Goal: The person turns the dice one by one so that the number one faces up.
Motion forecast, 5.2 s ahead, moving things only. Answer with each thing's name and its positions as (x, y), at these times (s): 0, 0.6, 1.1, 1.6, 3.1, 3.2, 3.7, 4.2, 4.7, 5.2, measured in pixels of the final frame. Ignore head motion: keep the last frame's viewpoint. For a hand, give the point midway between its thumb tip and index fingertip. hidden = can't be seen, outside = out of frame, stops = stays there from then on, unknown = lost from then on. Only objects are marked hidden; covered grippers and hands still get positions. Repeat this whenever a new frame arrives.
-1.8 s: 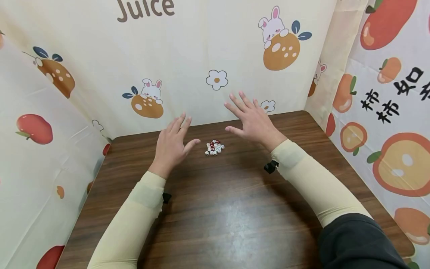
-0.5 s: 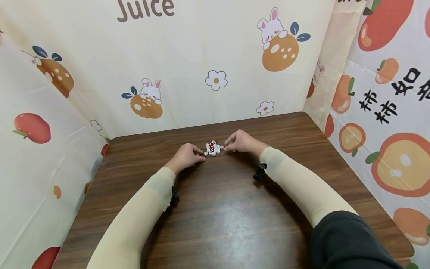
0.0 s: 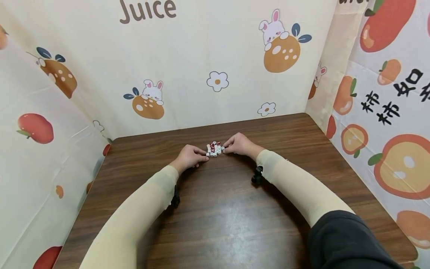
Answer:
small white die: (208, 155) (208, 155) (209, 154) (208, 157) (206, 159) (206, 159) (206, 159) (205, 159) (195, 162) (194, 166)
left hand: (208, 158) (207, 158) (208, 158) (209, 160) (206, 161) (206, 162) (207, 163) (205, 163) (195, 166) (195, 169)

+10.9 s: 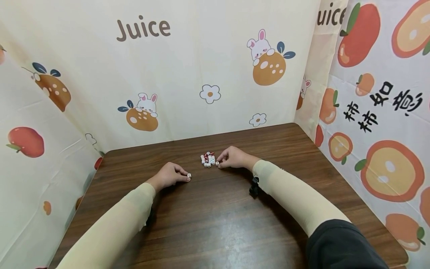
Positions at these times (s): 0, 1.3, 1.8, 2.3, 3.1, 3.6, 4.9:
small white die: (217, 164) (205, 173) (196, 172) (195, 175) stops
right hand: (218, 166) (205, 176) (195, 177) (194, 178) (195, 178) (195, 178) (213, 160)

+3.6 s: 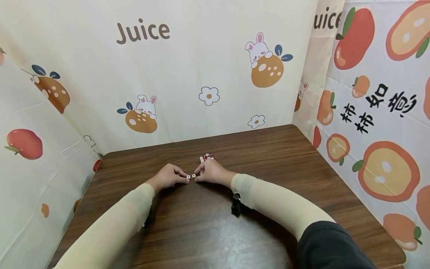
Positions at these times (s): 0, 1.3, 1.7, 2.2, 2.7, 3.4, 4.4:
right hand: (194, 179) (212, 162) (213, 165) (213, 168) (211, 168) (214, 170) (215, 169)

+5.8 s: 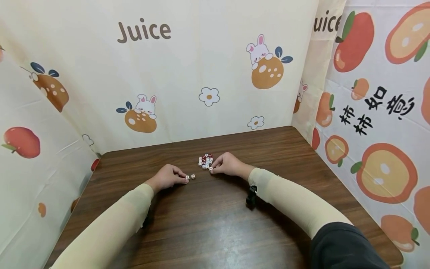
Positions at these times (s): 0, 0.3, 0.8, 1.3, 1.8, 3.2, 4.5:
small white die: (211, 170) (205, 173) (200, 174) stops
right hand: (211, 172) (205, 176) (199, 178) (199, 179) (199, 179) (198, 174) (210, 162)

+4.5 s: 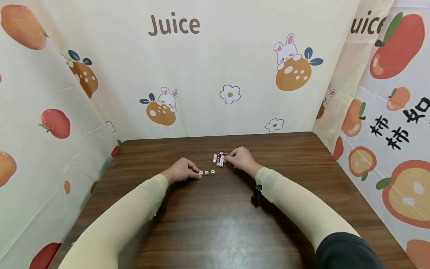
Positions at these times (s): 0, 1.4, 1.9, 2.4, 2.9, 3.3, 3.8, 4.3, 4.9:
small white die: (224, 158) (227, 160) (227, 160) (225, 162) (219, 170) stops
right hand: (226, 161) (231, 161) (227, 163) (225, 165) (220, 174) (219, 175) (219, 175) (219, 175) (225, 160)

